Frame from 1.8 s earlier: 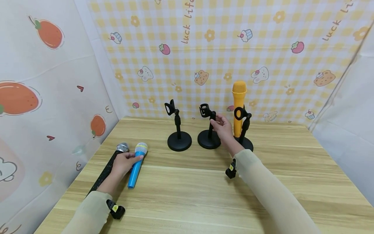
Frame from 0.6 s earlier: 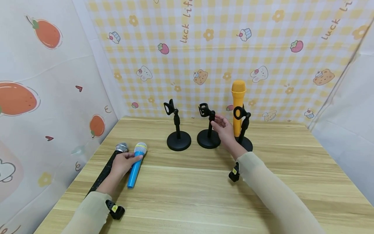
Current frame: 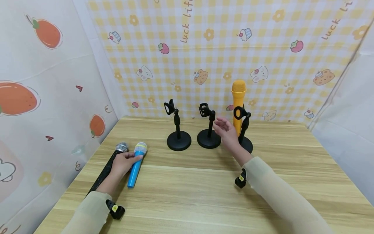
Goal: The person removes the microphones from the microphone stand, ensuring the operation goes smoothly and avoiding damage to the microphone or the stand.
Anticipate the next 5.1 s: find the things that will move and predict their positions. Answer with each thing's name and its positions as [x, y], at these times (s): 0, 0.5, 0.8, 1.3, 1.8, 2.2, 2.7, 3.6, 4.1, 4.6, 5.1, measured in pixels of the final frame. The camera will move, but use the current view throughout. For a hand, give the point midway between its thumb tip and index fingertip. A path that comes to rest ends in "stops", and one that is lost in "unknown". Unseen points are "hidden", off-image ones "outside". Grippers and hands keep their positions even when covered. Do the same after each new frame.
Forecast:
right hand: [214, 121] [220, 124] [226, 125] [236, 123] [247, 121] [252, 119] [251, 118] [245, 121] stops

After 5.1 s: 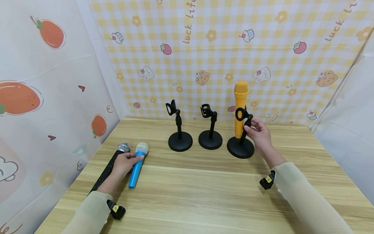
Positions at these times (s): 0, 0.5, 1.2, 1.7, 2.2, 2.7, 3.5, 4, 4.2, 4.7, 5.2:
yellow microphone: [240, 109] [242, 108] [239, 111] [235, 116] [230, 120] [225, 122] [217, 130] [214, 132] [213, 133] stops
black microphone stand with ring clamp: [244, 136] [245, 136] [242, 141] [239, 146] [235, 150] [231, 153] [225, 160] [223, 163] stops
right hand: [246, 123] [247, 122] [245, 127] [242, 132] [238, 136] [233, 138] [226, 145] [223, 148] [222, 149] stops

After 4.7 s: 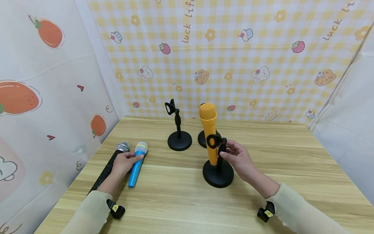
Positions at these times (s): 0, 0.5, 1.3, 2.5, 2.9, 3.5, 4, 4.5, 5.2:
left hand: [136, 157] [136, 156] [136, 156] [136, 155] [136, 155] [132, 150] [141, 146] [155, 142] [175, 136]

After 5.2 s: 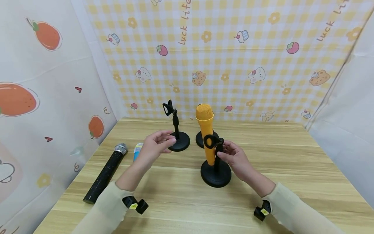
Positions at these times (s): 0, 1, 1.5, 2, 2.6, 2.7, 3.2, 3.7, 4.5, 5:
left hand: [172, 136] [197, 128] [205, 127] [207, 126] [207, 124] [207, 124] [207, 123] [207, 123] [206, 119] [206, 119]

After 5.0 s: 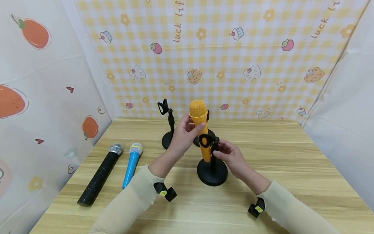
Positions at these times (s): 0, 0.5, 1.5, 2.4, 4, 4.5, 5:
yellow microphone: [203, 131] [201, 129] [200, 124] [192, 117] [182, 117] [179, 118] [176, 118]
left hand: [201, 118] [200, 117] [197, 112] [186, 104] [172, 106] [168, 107] [165, 107]

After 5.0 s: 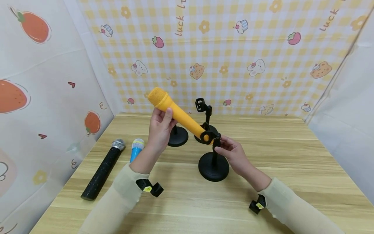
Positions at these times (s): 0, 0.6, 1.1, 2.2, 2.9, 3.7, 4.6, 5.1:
yellow microphone: [178, 114] [174, 114] [167, 113] [158, 118] [158, 128] [160, 141] [162, 153] [162, 157]
left hand: [167, 104] [162, 103] [154, 101] [147, 106] [149, 111] [156, 123] [160, 134] [161, 139]

